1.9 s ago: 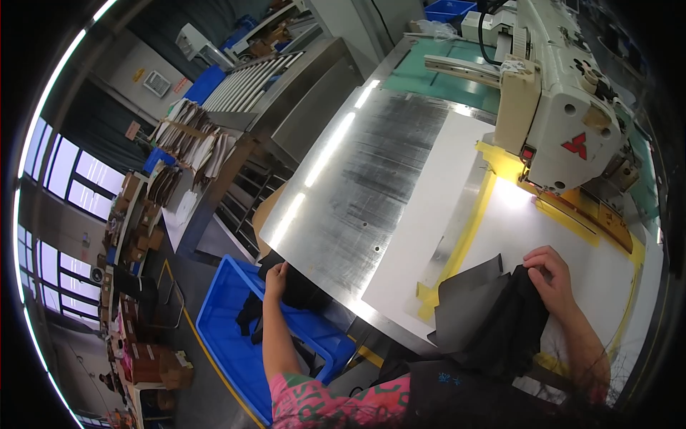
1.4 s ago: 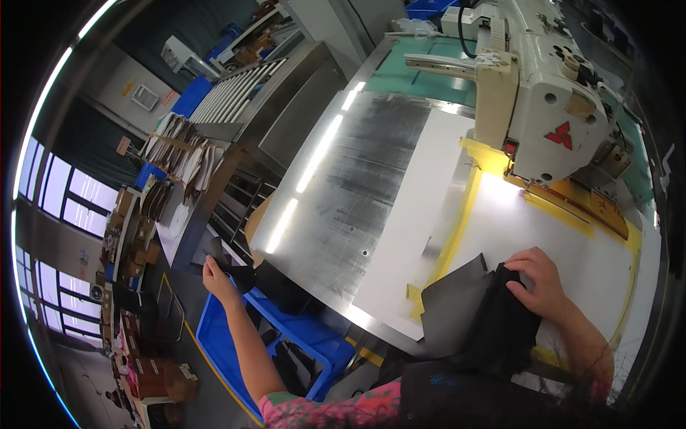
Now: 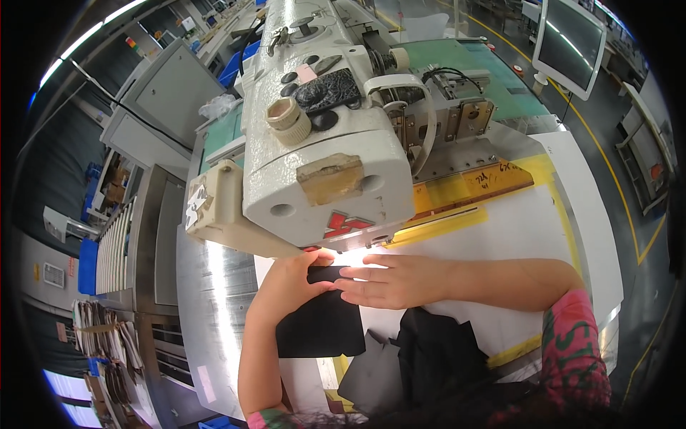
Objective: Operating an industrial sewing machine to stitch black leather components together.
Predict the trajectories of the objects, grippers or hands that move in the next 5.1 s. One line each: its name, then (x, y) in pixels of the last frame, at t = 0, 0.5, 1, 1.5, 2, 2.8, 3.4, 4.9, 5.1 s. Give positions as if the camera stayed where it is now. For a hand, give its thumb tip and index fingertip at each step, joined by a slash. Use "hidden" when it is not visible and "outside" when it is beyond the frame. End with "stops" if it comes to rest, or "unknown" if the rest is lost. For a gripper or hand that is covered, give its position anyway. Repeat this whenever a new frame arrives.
black leather panel with rounded corners: (319, 320) (316, 291) (418, 234) (432, 220) (429, 221) (432, 219) (429, 220) (429, 219) (434, 218)
left hand: (330, 282)/(329, 267) (309, 242)/(305, 229) (361, 300)/(367, 285) (422, 282)/(418, 236) (418, 283)/(411, 241) (424, 282)/(419, 244) (414, 283)/(404, 247) (419, 279)/(409, 243) (411, 273)/(408, 244)
right hand: (376, 291)/(347, 290) (361, 289)/(345, 280) (461, 250)/(452, 222) (453, 274)/(453, 229) unknown

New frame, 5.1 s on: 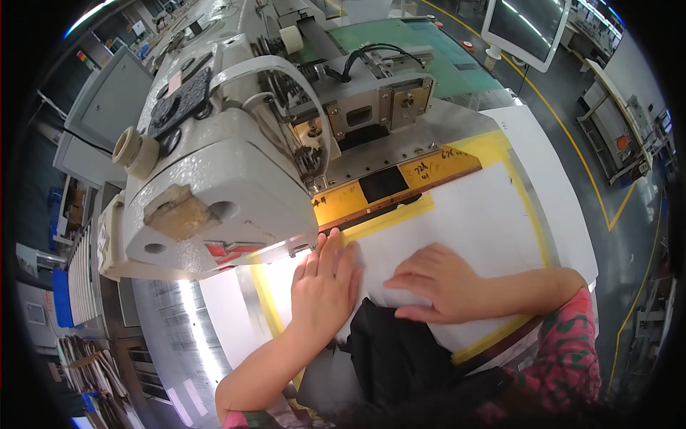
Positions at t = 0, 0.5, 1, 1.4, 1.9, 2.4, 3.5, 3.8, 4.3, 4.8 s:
notched black leather piece: (394, 345) (454, 289) (386, 256) (393, 279) (418, 281) (399, 278) (393, 263) (389, 260) (381, 262) (381, 263)
left hand: (357, 273)/(349, 243) (403, 325)/(411, 313) (335, 250)/(387, 252) (330, 260)/(369, 266) (361, 311)/(382, 303) (358, 300)/(364, 286) (363, 279)/(349, 239) (360, 281)/(347, 240) (358, 281)/(347, 242) (364, 286)/(345, 244)
right hand: (399, 307)/(396, 278) (468, 229)/(457, 225) (464, 240)/(452, 235) (449, 240)/(429, 238) (445, 208)/(440, 181) (373, 243)/(372, 237) (375, 216)/(376, 209) (383, 215)/(381, 205) (389, 260)/(382, 225) (385, 259)/(380, 222)

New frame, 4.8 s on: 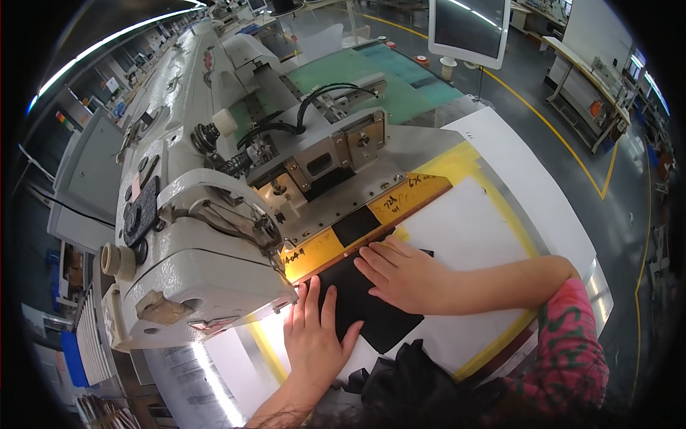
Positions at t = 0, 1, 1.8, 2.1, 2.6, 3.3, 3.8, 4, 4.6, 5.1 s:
notched black leather piece: (369, 298) (367, 301) (367, 297) (365, 297) (360, 297) (364, 297) (334, 319) (320, 326) (312, 335) (304, 331)
left hand: (356, 323)/(329, 288) (360, 327)/(329, 287) (361, 323)/(330, 289) (365, 324)/(333, 288) (362, 325)/(329, 289) (360, 325)/(327, 290) (325, 340)/(295, 308) (315, 344)/(285, 314) (297, 347)/(266, 321) (344, 320)/(340, 304)
right hand: (371, 294)/(360, 260) (373, 303)/(359, 268) (380, 299)/(369, 260) (383, 296)/(370, 259) (381, 297)/(370, 259) (381, 299)/(368, 260) (350, 318)/(335, 281) (339, 325)/(326, 287) (356, 317)/(336, 293) (345, 290)/(335, 285)

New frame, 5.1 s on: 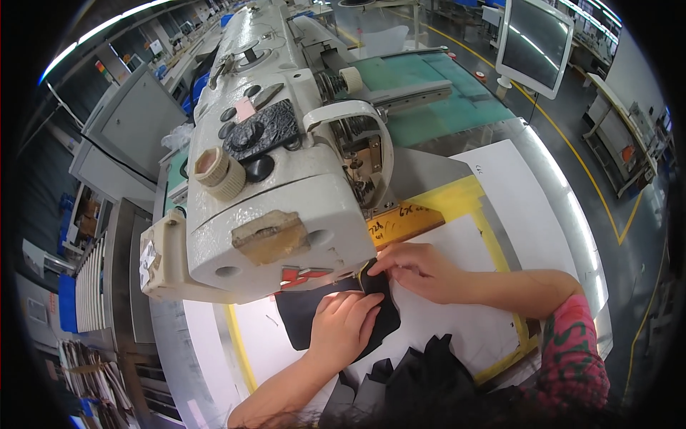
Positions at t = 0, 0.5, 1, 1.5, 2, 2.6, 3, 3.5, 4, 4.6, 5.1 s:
notched black leather piece: (334, 313) (336, 315) (338, 314) (339, 315) (337, 313) (337, 314) (339, 315) (340, 314) (337, 314) (325, 315) (320, 314)
left hand: (375, 308)/(377, 291) (375, 305)/(370, 280) (381, 310)/(369, 279) (380, 315)/(367, 276) (384, 312)/(365, 275) (386, 309)/(365, 273) (388, 311)/(368, 274) (390, 309)/(368, 273) (385, 312)/(366, 274) (371, 311)/(351, 277) (368, 310)/(349, 277)
right hand: (384, 278)/(375, 272) (373, 259)/(377, 255) (369, 262)/(373, 258) (378, 270)/(374, 257) (387, 273)/(378, 257) (391, 291)/(382, 273) (394, 286)/(384, 268) (392, 286)/(384, 266) (392, 288)/(381, 268) (376, 289)/(371, 274) (376, 287)/(371, 277)

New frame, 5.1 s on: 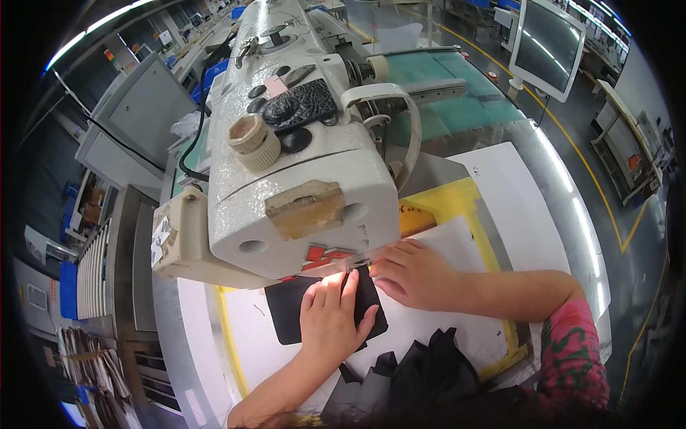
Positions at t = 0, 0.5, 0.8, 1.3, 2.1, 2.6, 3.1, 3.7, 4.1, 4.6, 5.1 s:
black leather panel with rounded corners: hidden (335, 285) (377, 269) (431, 274) (608, 298) hidden hidden hidden hidden hidden hidden
notched black leather piece: (324, 308) (345, 308) (377, 288) (442, 274) (608, 298) hidden hidden hidden hidden hidden hidden
black leather panel with rounded corners: hidden hidden hidden hidden hidden hidden hidden outside outside (281, 348) (282, 339)
left hand: (372, 306)/(354, 272) (420, 387)/(430, 359) (387, 370)/(402, 357) (396, 391)/(412, 366) (382, 373)/(395, 350) (394, 382)/(408, 357) (320, 382)/(314, 358) (221, 426)/outside outside (272, 325)/(274, 315) (294, 304)/(288, 292)
right hand: (380, 282)/(376, 272) (379, 336)/(356, 312) (392, 315)/(376, 296) (496, 289)/(487, 261) (599, 305)/(600, 296) (597, 291)/(596, 288) (438, 340)/(422, 341) (424, 293)/(412, 297) (422, 294)/(409, 299) (415, 304)/(404, 308) (343, 313)/(311, 316)

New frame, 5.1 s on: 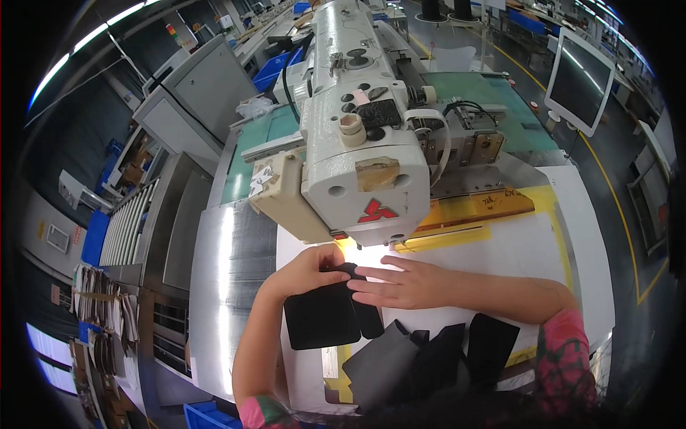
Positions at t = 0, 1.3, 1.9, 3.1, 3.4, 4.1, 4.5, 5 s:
black leather panel with rounded corners: (327, 311) (443, 238) (443, 232) (445, 232) (443, 230) (442, 231) (448, 227) (448, 227)
notched black leather piece: (490, 345) (490, 345) (490, 345) (490, 345) (490, 345) (490, 345) (490, 345) (519, 306)
left hand: (344, 280)/(340, 269) (423, 288)/(418, 247) (420, 291)/(417, 251) (413, 290)/(410, 257) (414, 289)/(411, 254) (422, 291)/(418, 257) (421, 289)/(422, 264) (444, 343)/(452, 329)
right hand: (390, 294)/(362, 290) (455, 273)/(459, 234) (459, 276)/(465, 239) (451, 282)/(457, 247) (452, 281)/(458, 243) (461, 281)/(467, 244) (470, 295)/(473, 272) (527, 302)/(530, 289)

